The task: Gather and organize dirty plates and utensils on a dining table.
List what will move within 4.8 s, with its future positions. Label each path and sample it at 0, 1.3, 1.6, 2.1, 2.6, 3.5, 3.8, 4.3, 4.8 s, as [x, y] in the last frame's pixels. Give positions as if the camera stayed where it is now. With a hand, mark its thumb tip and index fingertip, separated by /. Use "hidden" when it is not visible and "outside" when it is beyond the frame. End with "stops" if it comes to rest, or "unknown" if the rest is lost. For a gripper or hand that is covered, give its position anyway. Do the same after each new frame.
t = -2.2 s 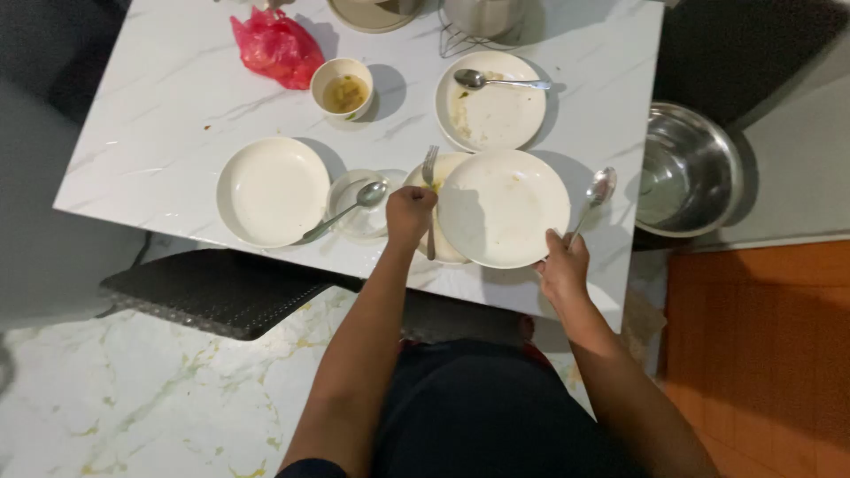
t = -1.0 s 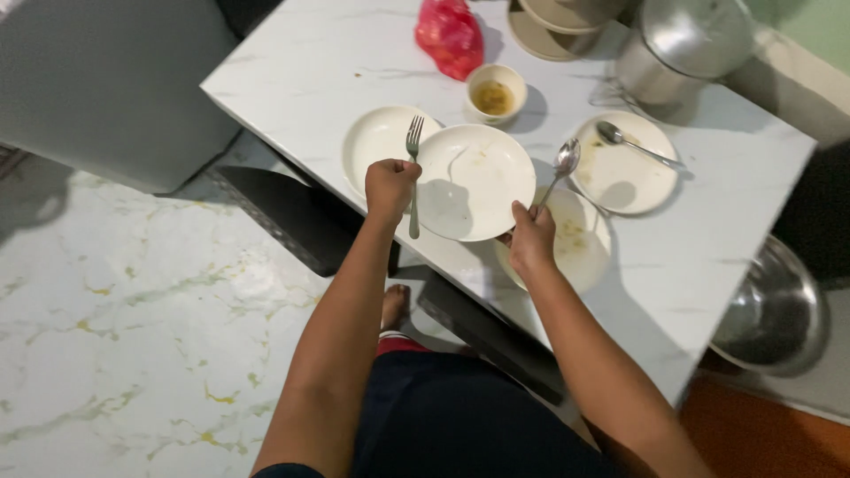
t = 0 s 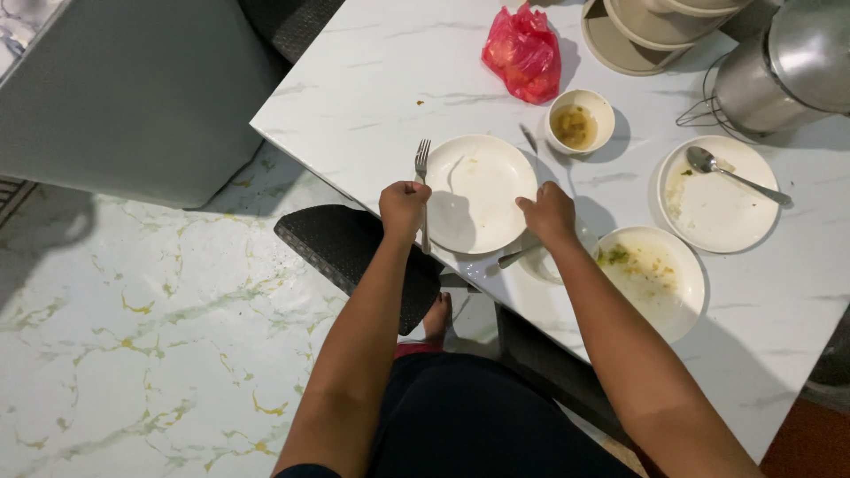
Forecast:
metal fork: [424, 194] [559, 250] [587, 285] [587, 276] [595, 287] [592, 288] [590, 282] [528, 252] [528, 252]
metal spoon: [539, 165] [639, 275] [665, 326] [694, 325] [671, 324] [695, 327] [689, 328] [638, 304] [610, 295]
left hand: [427, 189]/[423, 193] [582, 258]/[575, 262] [622, 295]/[611, 300] [619, 300]/[612, 295] [626, 303]/[624, 303] [618, 306]/[615, 305] [614, 304]/[611, 300] [550, 276]/[546, 270] [549, 272]/[543, 262]
right hand: [518, 202]/[539, 202] [638, 305]/[635, 304] [673, 357]/[670, 354] [699, 357]/[695, 354] [683, 353]/[680, 353] [707, 354]/[702, 351] [697, 352]/[690, 350] [645, 327]/[641, 327] [617, 317]/[613, 316]

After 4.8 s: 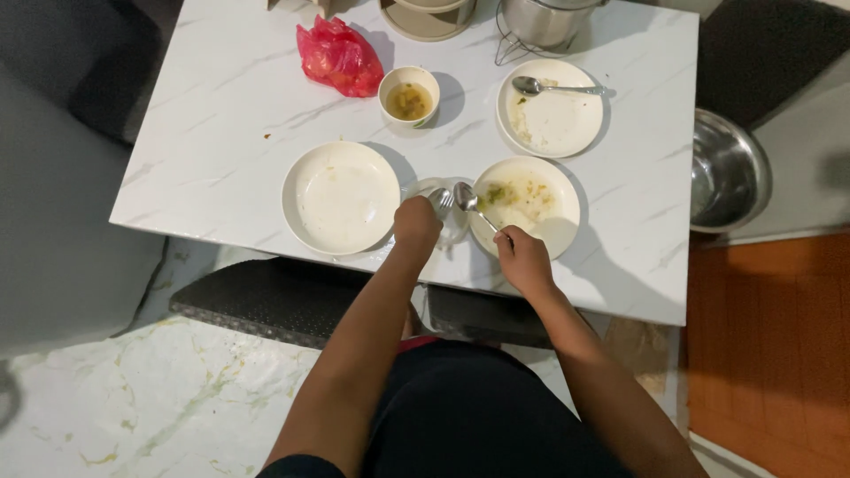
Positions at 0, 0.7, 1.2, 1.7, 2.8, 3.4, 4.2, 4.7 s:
metal spoon: [486, 220] [499, 237] [576, 256] [598, 260] [622, 143] [632, 78] [632, 124] [630, 142]
metal spoon: [556, 88] [556, 88] [556, 88] [556, 88] [556, 88] [565, 79] [583, 114] [557, 136]
left hand: [437, 226]/[428, 220] [453, 239]/[444, 225] [538, 261]/[522, 251] [562, 272]/[545, 264] [571, 141]/[564, 147] [580, 100]/[573, 108] [591, 132]/[593, 136] [559, 154]/[549, 153]
right hand: [499, 236]/[498, 237] [509, 255]/[509, 258] [584, 277]/[582, 282] [595, 291]/[595, 291] [604, 159]/[610, 172] [608, 88]/[605, 92] [605, 143]/[602, 148] [615, 159]/[606, 172]

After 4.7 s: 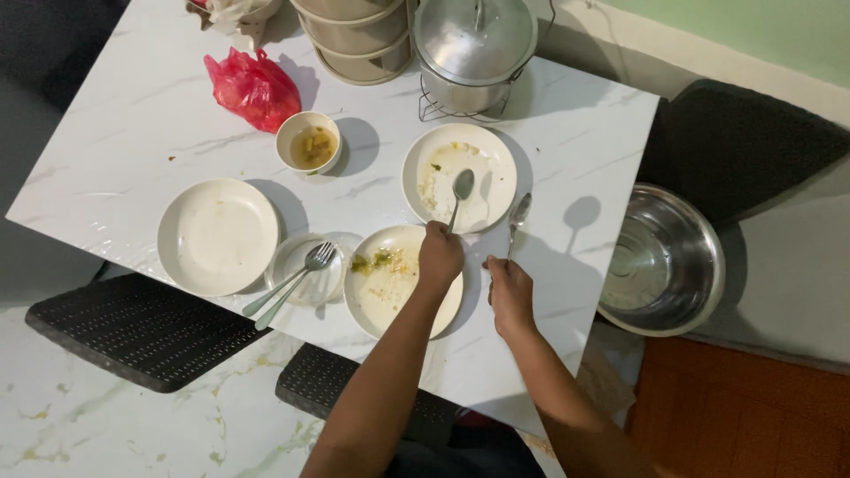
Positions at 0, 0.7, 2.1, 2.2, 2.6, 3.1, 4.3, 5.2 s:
metal spoon: [511, 242] [507, 263] [308, 314] [310, 314] [311, 326] [335, 325] [510, 210] [509, 221]
metal spoon: [454, 214] [432, 232] [254, 308] [260, 307] [276, 303] [274, 286] stops
white plate with rice scraps: [460, 178] [460, 178] [460, 178] [460, 178] [460, 178] [460, 178] [453, 171] [441, 190]
left hand: [451, 235]/[444, 231] [420, 256]/[417, 254] [240, 330]/[242, 324] [245, 329]/[247, 324] [266, 322]/[272, 317] [244, 348]/[226, 324] [408, 188]/[398, 189] [389, 215]/[389, 215]
right hand: [492, 258]/[484, 269] [485, 287]/[483, 297] [294, 341]/[301, 346] [296, 341]/[300, 345] [296, 350]/[300, 355] [317, 346]/[321, 351] [481, 212]/[494, 217] [471, 237]/[475, 238]

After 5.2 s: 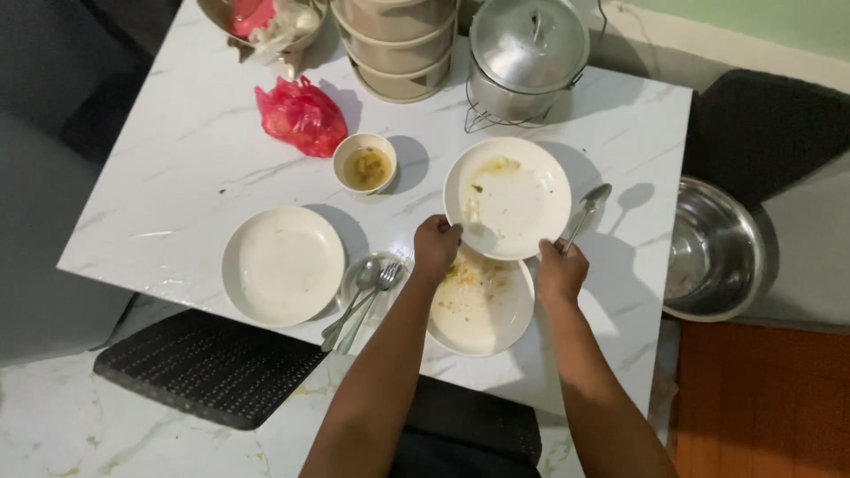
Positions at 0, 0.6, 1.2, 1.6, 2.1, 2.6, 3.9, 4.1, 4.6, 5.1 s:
metal spoon: [580, 223] [515, 283] [419, 348] [399, 395] [447, 431] [526, 453] [577, 337] [589, 328] [587, 318] [565, 306]
white plate with rice scraps: [506, 198] [407, 304] [267, 421] outside outside outside [497, 399] [516, 404] [519, 412] [486, 374]
left hand: [460, 227]/[457, 226] [383, 321]/[377, 310] [265, 426]/[263, 377] [241, 474]/[236, 417] outside/[295, 432] outside/[378, 450] [447, 402]/[444, 370] [464, 406]/[459, 374] [465, 415]/[461, 381] [438, 385]/[438, 359]
right hand: [543, 242]/[545, 243] [480, 312]/[483, 311] [389, 379]/[394, 372] [363, 427]/[369, 419] [410, 468]/[417, 453] outside/[491, 469] [567, 371]/[560, 369] [582, 365]/[577, 361] [578, 356]/[573, 349] [554, 344]/[553, 339]

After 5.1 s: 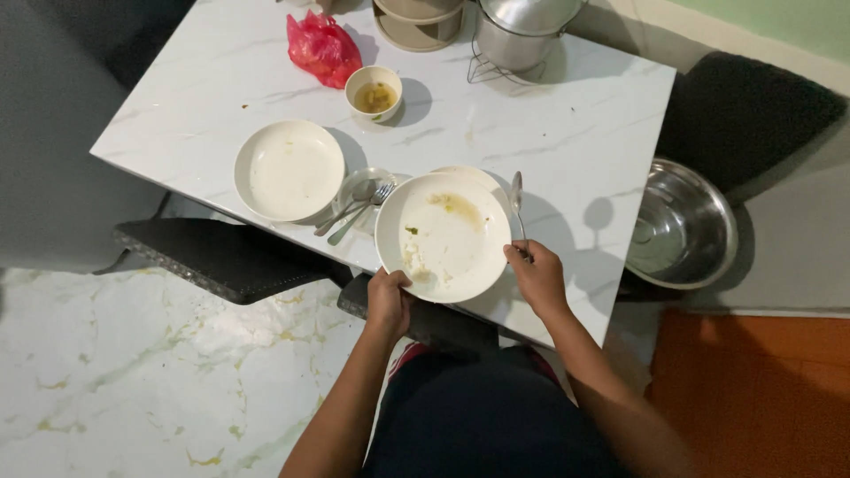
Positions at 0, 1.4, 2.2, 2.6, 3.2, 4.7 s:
metal spoon: [521, 220] [458, 209] [447, 221] [486, 207] [483, 217] [470, 227]
white plate with rice scraps: [442, 238] [432, 228] [423, 225] [419, 225] [423, 223] [426, 220]
left hand: [407, 279]/[410, 263] [403, 261]/[407, 242] [393, 257]/[398, 241] [389, 257]/[393, 244] [393, 255]/[398, 241] [399, 244]/[405, 231]
right hand: [507, 249]/[509, 251] [483, 227]/[477, 218] [477, 239]/[471, 229] [510, 229]/[506, 221] [511, 236]/[502, 225] [499, 248]/[493, 239]

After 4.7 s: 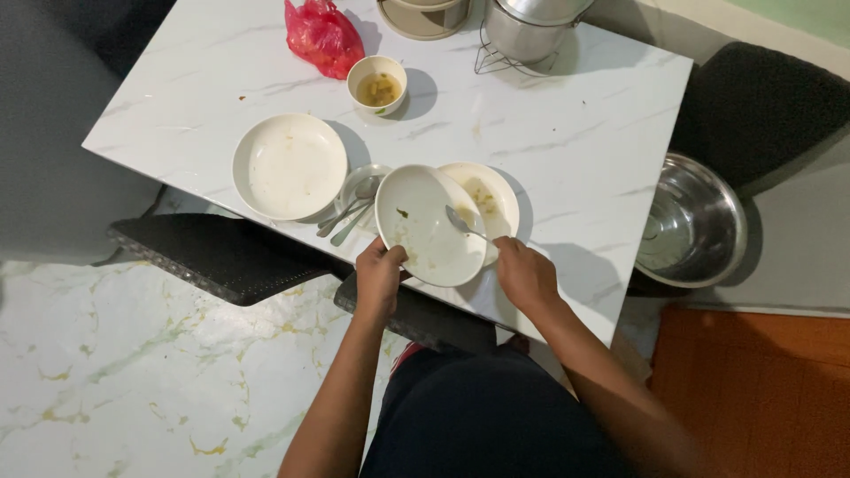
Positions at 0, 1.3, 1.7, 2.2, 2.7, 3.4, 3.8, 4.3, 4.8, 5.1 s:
metal spoon: [475, 232] [505, 213] [501, 219] [493, 230] [511, 205] [511, 209] [519, 218] [446, 237] [474, 215] [438, 244]
white plate with rice scraps: [430, 226] [429, 227] [434, 213] [440, 207] [429, 220] [444, 230] [454, 226] stops
left hand: [402, 252]/[408, 237] [398, 254]/[405, 241] [404, 239]/[408, 213] [414, 242]/[410, 211] [390, 245]/[396, 232] [393, 233]/[396, 228] [420, 262]/[412, 222] [417, 258]/[416, 222] stops
right hand: [505, 254]/[499, 244] [531, 234]/[527, 227] [527, 241]/[523, 233] [519, 251]/[514, 243] [527, 230]/[526, 222] [508, 234]/[508, 229] [513, 241]/[515, 238] [480, 250]/[475, 244] [502, 228]/[499, 224] [472, 256]/[468, 250]

